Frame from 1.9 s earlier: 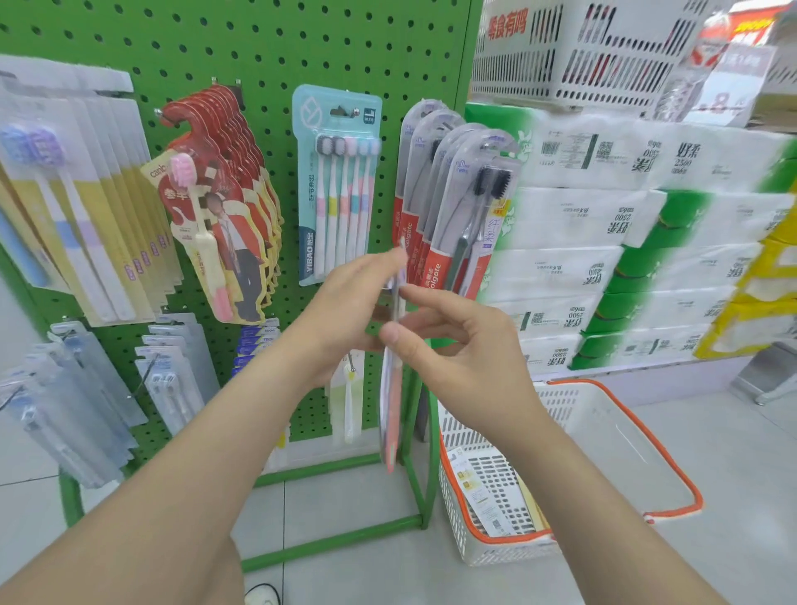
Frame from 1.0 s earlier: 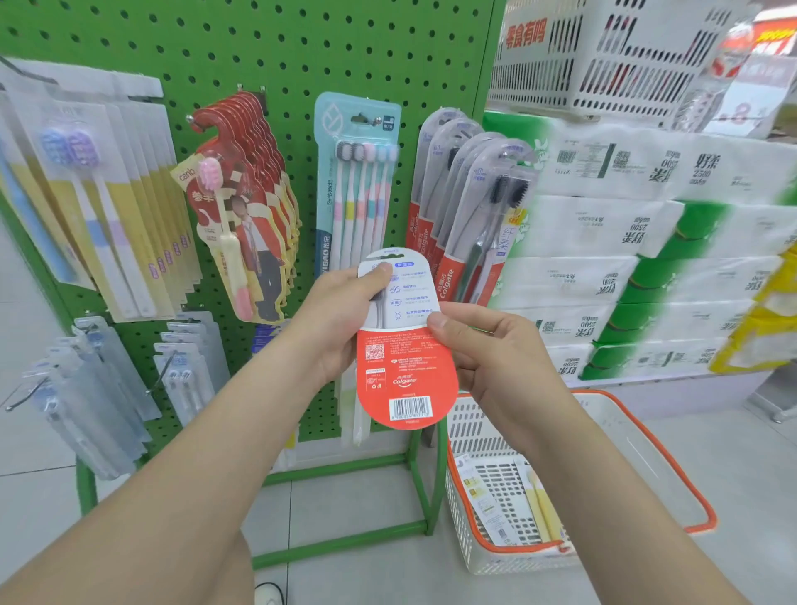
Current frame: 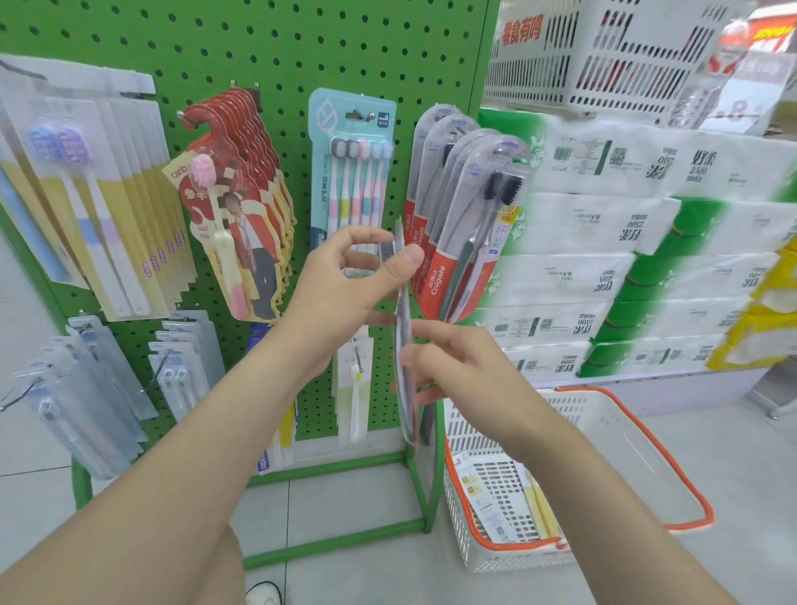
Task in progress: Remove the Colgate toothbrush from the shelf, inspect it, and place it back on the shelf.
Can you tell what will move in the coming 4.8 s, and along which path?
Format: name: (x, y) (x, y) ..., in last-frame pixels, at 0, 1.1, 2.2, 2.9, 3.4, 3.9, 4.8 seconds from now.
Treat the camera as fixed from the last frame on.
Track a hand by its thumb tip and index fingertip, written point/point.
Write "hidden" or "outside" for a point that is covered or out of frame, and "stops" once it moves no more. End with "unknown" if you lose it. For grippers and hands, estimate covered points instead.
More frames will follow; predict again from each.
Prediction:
red and white Colgate toothbrush twin pack: (405, 334) (395, 234) (438, 209) (433, 214) hidden hidden hidden
red and white Colgate toothbrush twin pack: (426, 197) (426, 197) hidden hidden (429, 205) (413, 204) (409, 326)
left hand: (417, 249)/(398, 237) (370, 225)/(378, 211) (425, 193)/(440, 169) (425, 184)/(416, 158) (428, 183)/(435, 184) (402, 200)/(395, 209) (406, 277)/(421, 299)
right hand: (399, 348)/(388, 344) (487, 282)/(494, 254) (508, 257)/(523, 222) (482, 253)/(499, 211) (481, 256)/(502, 213) (476, 270)/(491, 228) (440, 303)/(435, 294)

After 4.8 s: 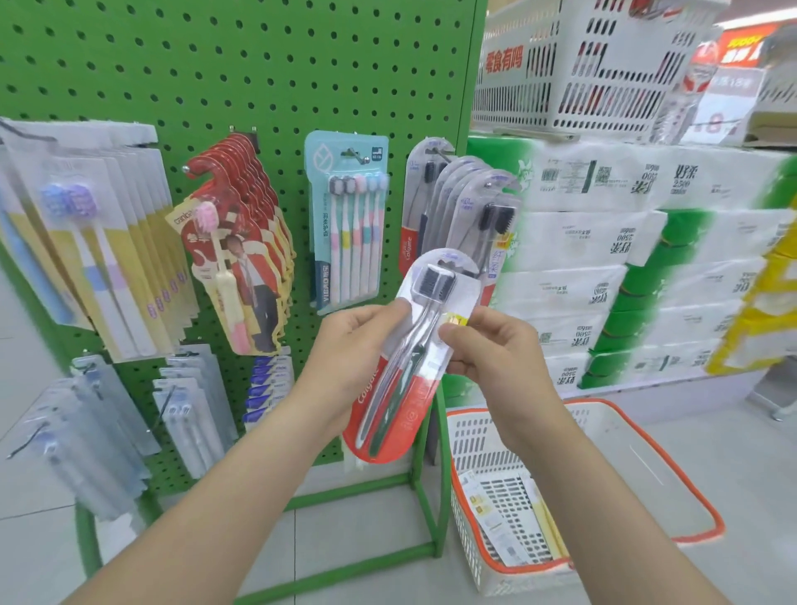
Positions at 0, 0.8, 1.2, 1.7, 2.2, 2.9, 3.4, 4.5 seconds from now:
red and white Colgate toothbrush twin pack: (411, 355) (422, 393) (458, 368) (470, 341) (478, 364) (464, 347) (453, 341) (414, 395)
left hand: (406, 308)/(421, 329) (431, 347)/(435, 352) (422, 351)/(441, 350) (427, 337)/(452, 335) (483, 409)/(472, 380) (455, 420)/(465, 368) (445, 348)/(449, 325) (420, 317)/(442, 328)
right hand: (440, 332)/(434, 323) (513, 326)/(482, 344) (551, 317)/(519, 341) (552, 319)/(531, 325) (538, 297)/(521, 315) (481, 328)/(482, 325) (470, 354)/(467, 331) (473, 330)/(468, 307)

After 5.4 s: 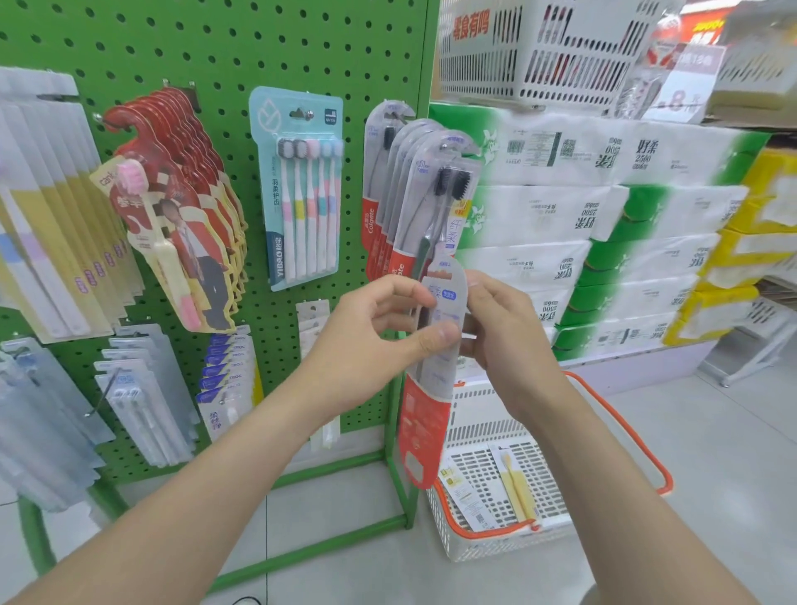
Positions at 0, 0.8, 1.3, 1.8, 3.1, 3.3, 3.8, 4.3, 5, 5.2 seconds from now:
red and white Colgate toothbrush twin pack: (432, 374) (442, 347) (442, 338) (338, 206) (383, 214) (384, 216) hidden hidden hidden hidden
red and white Colgate toothbrush twin pack: (376, 181) (376, 181) (376, 181) (376, 181) (376, 181) (376, 181) (376, 181) (384, 184) (383, 204) (379, 215)
left hand: (453, 334)/(431, 310) (431, 300)/(434, 302) (422, 286)/(435, 304) (315, 197)/(327, 218) (355, 170)/(367, 166) (363, 166)/(367, 157) (377, 149)/(389, 137) (375, 158)/(370, 122) (361, 161)/(360, 162) (352, 170)/(354, 185)
right hand: (464, 280)/(429, 284) (489, 289)/(486, 319) (488, 274)/(474, 300) (474, 250)/(481, 217) (447, 239)/(448, 194) (449, 222)/(444, 190) (442, 92)/(443, 114) (412, 99)/(407, 93) (387, 106)/(381, 107) (381, 117)/(368, 119)

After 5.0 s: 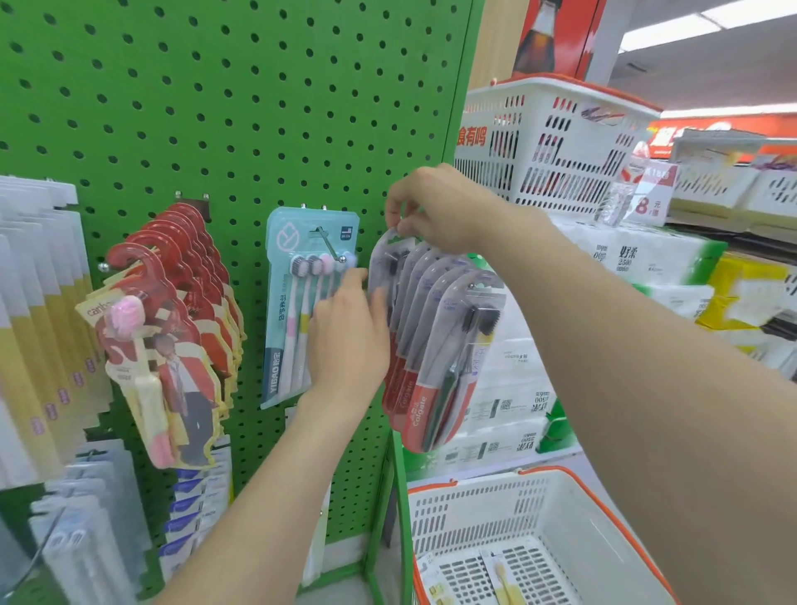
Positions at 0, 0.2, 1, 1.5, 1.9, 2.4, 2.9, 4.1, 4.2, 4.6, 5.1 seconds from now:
red and white Colgate toothbrush twin pack: (384, 299) (380, 312) (329, 413) (358, 462) (344, 497) (372, 504) (426, 447) (488, 400) (483, 387) (451, 369) (390, 345)
left hand: (377, 281)/(374, 278) (367, 287)/(367, 302) (292, 378)/(302, 379) (363, 406)/(381, 425) (376, 432)/(375, 458) (392, 447)/(398, 474) (391, 508)/(413, 449) (426, 483)/(444, 461) (413, 473)/(427, 457) (441, 505)/(435, 477) (401, 428)/(378, 421)
right hand: (405, 226)/(398, 226) (399, 237)/(386, 239) (380, 443)/(369, 474) (401, 458)/(379, 447) (431, 431)/(407, 466) (460, 421)/(438, 448) (532, 417)/(512, 424) (521, 410)/(549, 376) (498, 425)/(500, 395) (464, 449)/(471, 416) (425, 496)/(439, 422)

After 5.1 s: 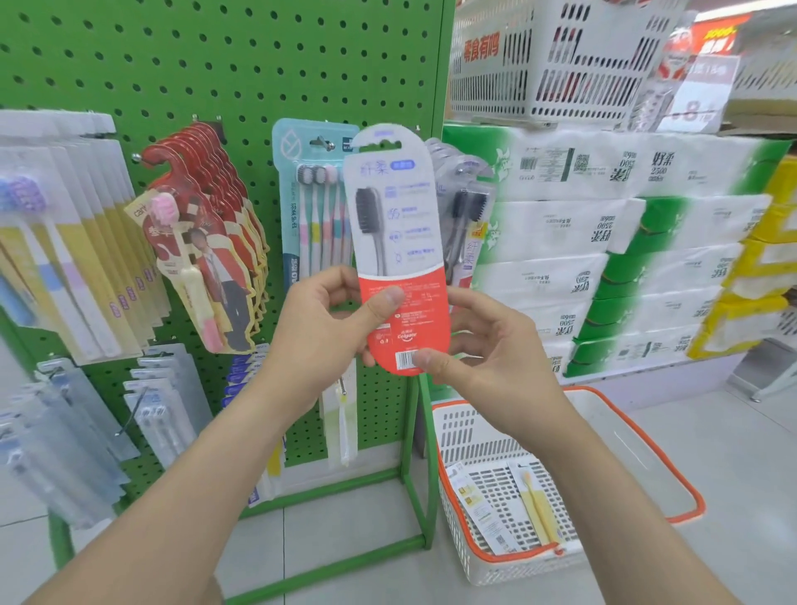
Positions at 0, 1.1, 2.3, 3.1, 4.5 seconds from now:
red and white Colgate toothbrush twin pack: (398, 252) (384, 335) (379, 385) (401, 370) (382, 187)
left hand: (394, 295)/(380, 298) (356, 270)/(358, 275) (370, 284)/(394, 303) (369, 286)/(388, 302) (366, 176)/(364, 181)
right hand: (420, 354)/(431, 293) (412, 360)/(411, 343) (420, 335)/(410, 343) (405, 337)/(395, 338) (490, 268)/(484, 251)

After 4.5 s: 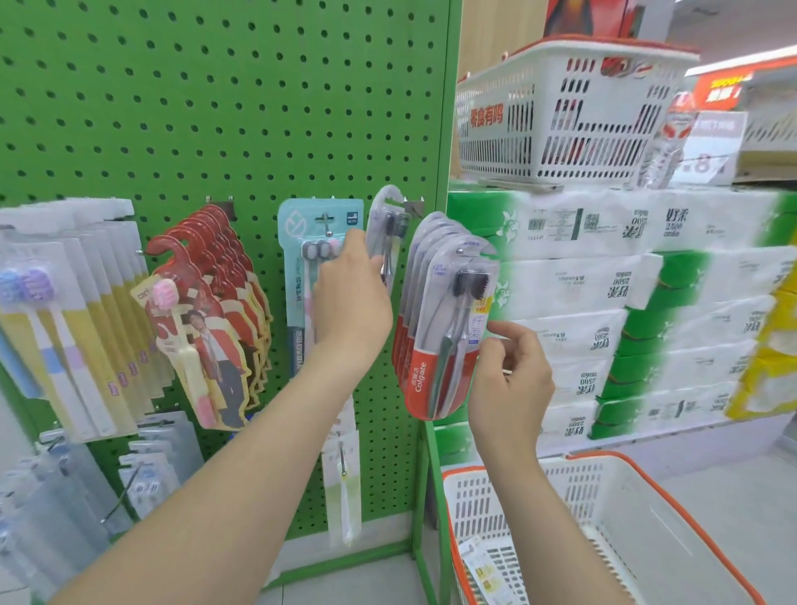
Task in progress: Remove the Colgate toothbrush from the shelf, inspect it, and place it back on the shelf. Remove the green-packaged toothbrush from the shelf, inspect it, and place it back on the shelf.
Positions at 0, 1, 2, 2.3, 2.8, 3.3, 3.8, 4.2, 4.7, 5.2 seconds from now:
red and white Colgate toothbrush twin pack: (384, 262) (404, 289) hidden hidden hidden hidden hidden hidden hidden hidden
single toothbrush in pale green and white pack: (342, 489) (342, 489) (342, 489) (342, 489) (342, 489) (338, 494) (375, 517) (357, 514) (364, 454) (397, 435)
left hand: (368, 252)/(366, 256) (417, 278)/(429, 263) (377, 323)/(388, 285) (365, 354)/(378, 317) (312, 428)/(334, 429) (324, 443)/(329, 448) (313, 458)/(345, 433) (347, 420)/(359, 448) (355, 407)/(380, 413) (378, 409)/(396, 413)
right hand: (496, 343)/(489, 327) (466, 340)/(517, 290) (430, 332)/(464, 276) (427, 337)/(463, 286) (379, 438)/(361, 423) (358, 440)/(340, 437) (376, 445)/(365, 437) (404, 391)/(387, 388) (405, 391)/(403, 385) (417, 391)/(407, 406)

